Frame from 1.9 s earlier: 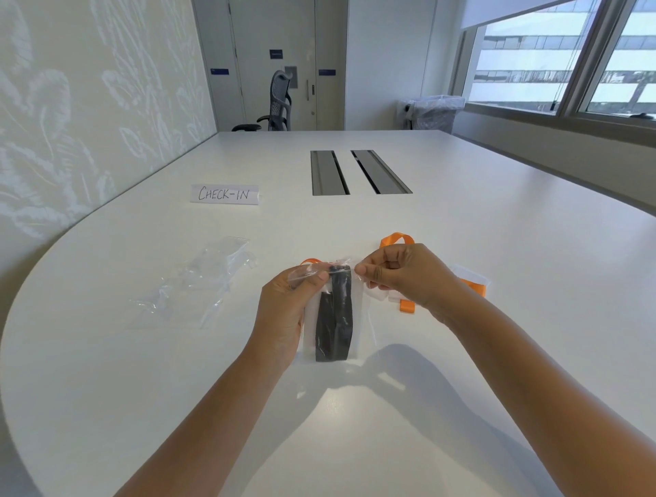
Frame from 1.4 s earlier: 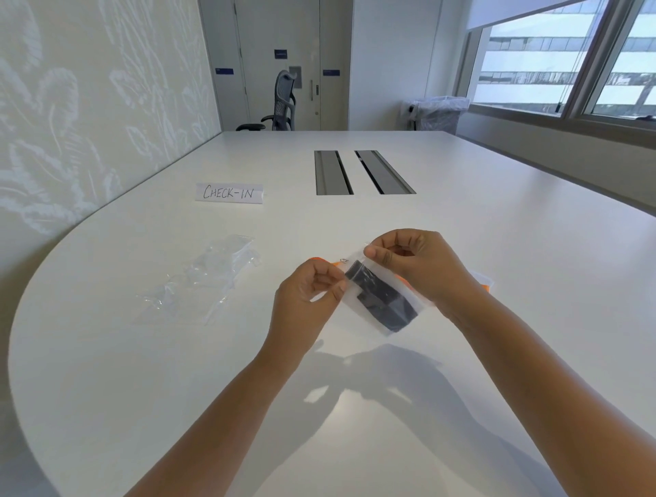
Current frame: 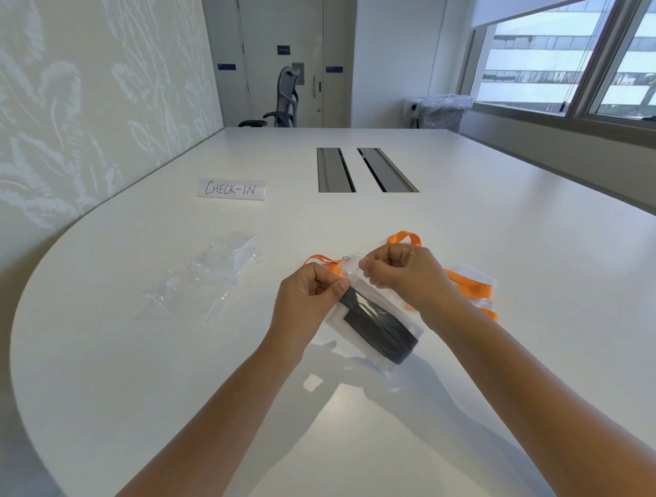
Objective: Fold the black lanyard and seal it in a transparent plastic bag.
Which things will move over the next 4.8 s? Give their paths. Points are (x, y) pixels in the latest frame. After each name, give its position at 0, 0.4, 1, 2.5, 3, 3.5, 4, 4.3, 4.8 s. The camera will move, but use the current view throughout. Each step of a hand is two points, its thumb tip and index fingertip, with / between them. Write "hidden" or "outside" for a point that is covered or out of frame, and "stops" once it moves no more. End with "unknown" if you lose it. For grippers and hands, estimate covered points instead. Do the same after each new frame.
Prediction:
clear plastic bag with black lanyard: (375, 322) (374, 321) (372, 327) (363, 296) (364, 296) (369, 313) (381, 311) (371, 309) (367, 313)
left hand: (345, 280)/(342, 285) (340, 279)/(338, 285) (344, 277)/(350, 279) (318, 268)/(323, 275) (327, 268)/(330, 271) (344, 277)/(336, 278) (351, 282)/(350, 271) (348, 275)/(351, 267) (344, 277)/(351, 276)
right hand: (358, 260)/(362, 267) (351, 262)/(358, 268) (350, 267)/(358, 282) (377, 247)/(375, 250) (371, 248)/(370, 253) (342, 277)/(335, 266) (360, 277)/(364, 272) (354, 268)/(358, 265) (353, 267)/(356, 266)

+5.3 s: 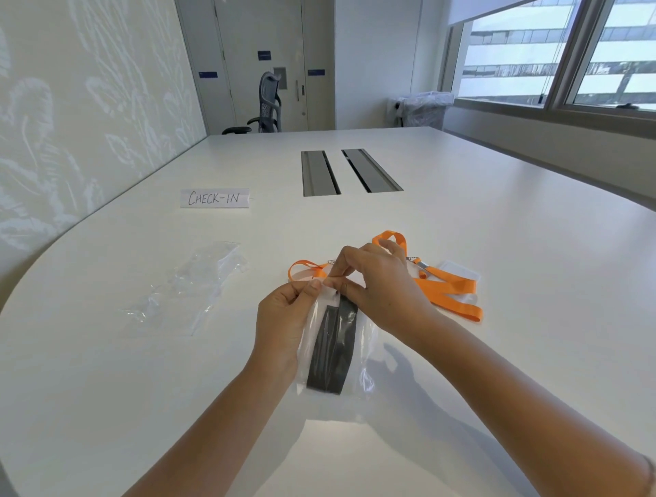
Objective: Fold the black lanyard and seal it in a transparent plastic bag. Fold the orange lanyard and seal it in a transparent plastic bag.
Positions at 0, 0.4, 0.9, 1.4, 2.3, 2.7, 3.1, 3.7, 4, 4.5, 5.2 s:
clear plastic bag with black lanyard: (334, 341) (325, 339) (325, 339) (325, 342) (314, 313) (311, 312) (309, 316) (255, 359) (207, 377) (228, 364) (210, 372)
left hand: (319, 276)/(332, 285) (316, 275)/(330, 283) (317, 277)/(332, 287) (319, 277)/(328, 283) (308, 270)/(316, 274) (301, 271)/(310, 270) (292, 266)/(308, 271) (251, 303)/(257, 311) (213, 317)/(219, 319) (242, 321)/(237, 300) (335, 287)/(342, 278)
right hand: (326, 276)/(331, 274) (319, 280)/(327, 279) (320, 278)/(325, 283) (317, 282)/(331, 296) (332, 271)/(337, 278) (332, 268)/(338, 277) (334, 266)/(338, 279) (291, 311)/(300, 327) (253, 333)/(271, 344) (254, 312)/(272, 320) (340, 291)/(348, 260)

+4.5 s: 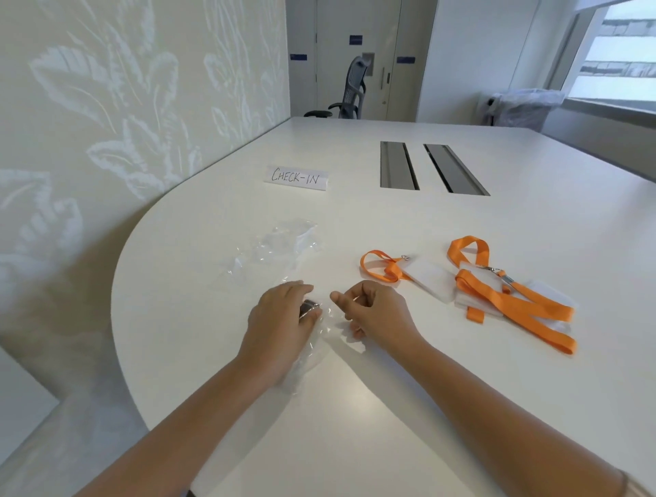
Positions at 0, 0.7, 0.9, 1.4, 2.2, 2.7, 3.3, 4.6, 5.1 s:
clear plastic bag with black lanyard: (312, 333) (298, 335) stops
orange lanyard with badge holder: (408, 272) (409, 264) (413, 264) (417, 270) (469, 258) (474, 257) (403, 223) (467, 257) (472, 260)
left hand: (318, 297)/(315, 276) (410, 283)/(417, 276) (404, 281)/(413, 282) (396, 279)/(412, 279) (441, 254)/(455, 255) (439, 254)/(453, 251) (373, 221)/(377, 221) (425, 253)/(431, 239) (446, 249)/(429, 258)
right hand: (332, 291)/(346, 302) (413, 289)/(424, 259) (421, 287)/(429, 257) (417, 286)/(443, 249) (465, 235)/(461, 215) (452, 246)/(445, 248) (412, 264)/(405, 271) (529, 168)/(521, 209) (560, 165)/(544, 210)

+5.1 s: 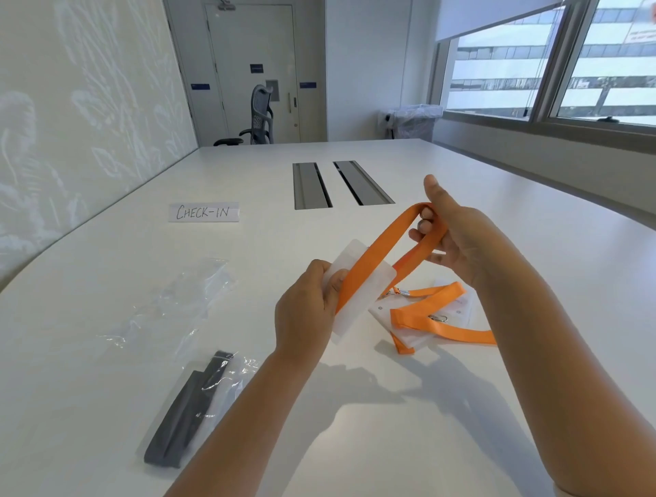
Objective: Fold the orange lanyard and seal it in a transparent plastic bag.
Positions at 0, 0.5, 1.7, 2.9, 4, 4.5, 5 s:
orange lanyard with badge holder: (362, 282) (349, 288) (349, 290) (289, 267) (334, 283) (330, 293) (321, 291)
left hand: (343, 271)/(334, 281) (327, 262)/(316, 295) (333, 259)/(351, 277) (271, 251)/(275, 273) (316, 258)/(317, 237) (309, 264)/(308, 249) (294, 261)/(287, 263)
right hand: (423, 179)/(419, 220) (417, 221)/(428, 206) (373, 250)/(357, 252) (317, 287)/(312, 303) (319, 269)/(336, 282) (312, 286)/(337, 296) (323, 250)/(329, 242)

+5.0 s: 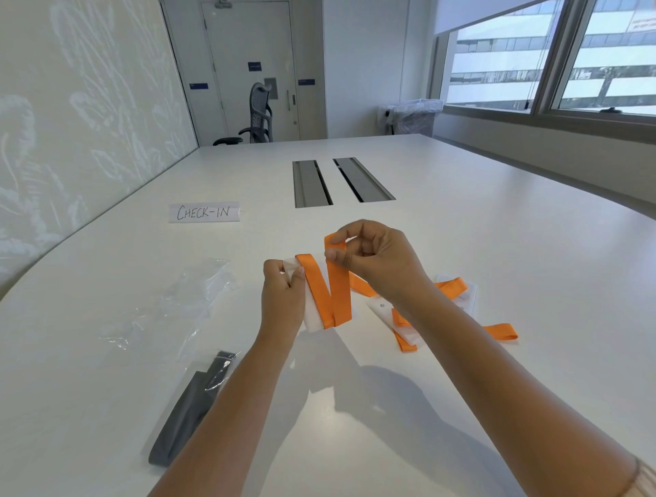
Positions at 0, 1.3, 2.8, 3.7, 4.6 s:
orange lanyard with badge holder: (324, 291) (344, 284) (339, 289) (338, 290) (340, 281)
left hand: (296, 261)/(290, 263) (331, 268)/(328, 272) (315, 280)/(330, 274) (311, 290)/(329, 279) (328, 284)/(342, 270)
right hand: (325, 250)/(331, 241) (350, 252)/(357, 256) (346, 255)/(356, 259) (343, 265)/(355, 268) (347, 256)/(345, 251)

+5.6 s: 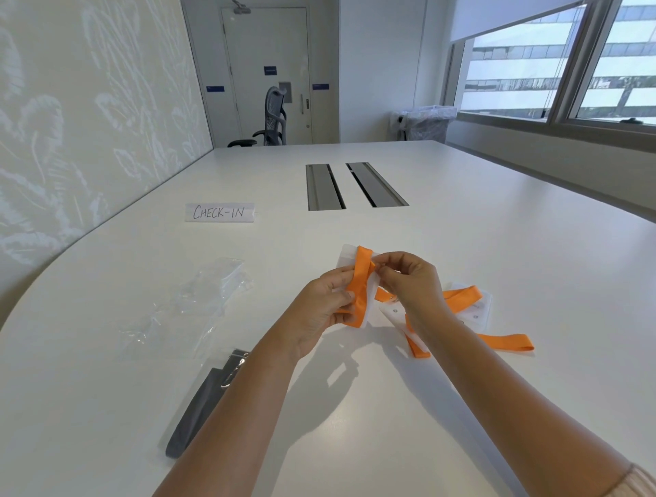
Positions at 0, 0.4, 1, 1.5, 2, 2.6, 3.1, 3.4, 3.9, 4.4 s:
orange lanyard with badge holder: (359, 286) (355, 286) (362, 293) (360, 297) (360, 309) (349, 338) stops
empty clear plastic bag: (176, 324) (176, 324) (176, 324) (176, 324) (176, 324) (176, 324) (176, 324) (176, 324) (171, 321) (238, 285)
left hand: (354, 294)/(373, 272) (352, 284)/(362, 267) (352, 288)/(368, 272) (351, 283)/(361, 259) (339, 282)/(361, 266) (347, 303)/(345, 290) (319, 286)/(313, 279) (238, 298)/(218, 267) (188, 332)/(187, 326) (253, 265)/(255, 244)
right hand: (380, 267)/(372, 260) (370, 262)/(366, 251) (371, 262)/(374, 253) (380, 264)/(376, 259) (377, 269)/(368, 263) (363, 298)/(354, 296) (364, 291)/(359, 287) (367, 282)/(364, 266) (360, 280)/(359, 265) (350, 279)/(343, 276)

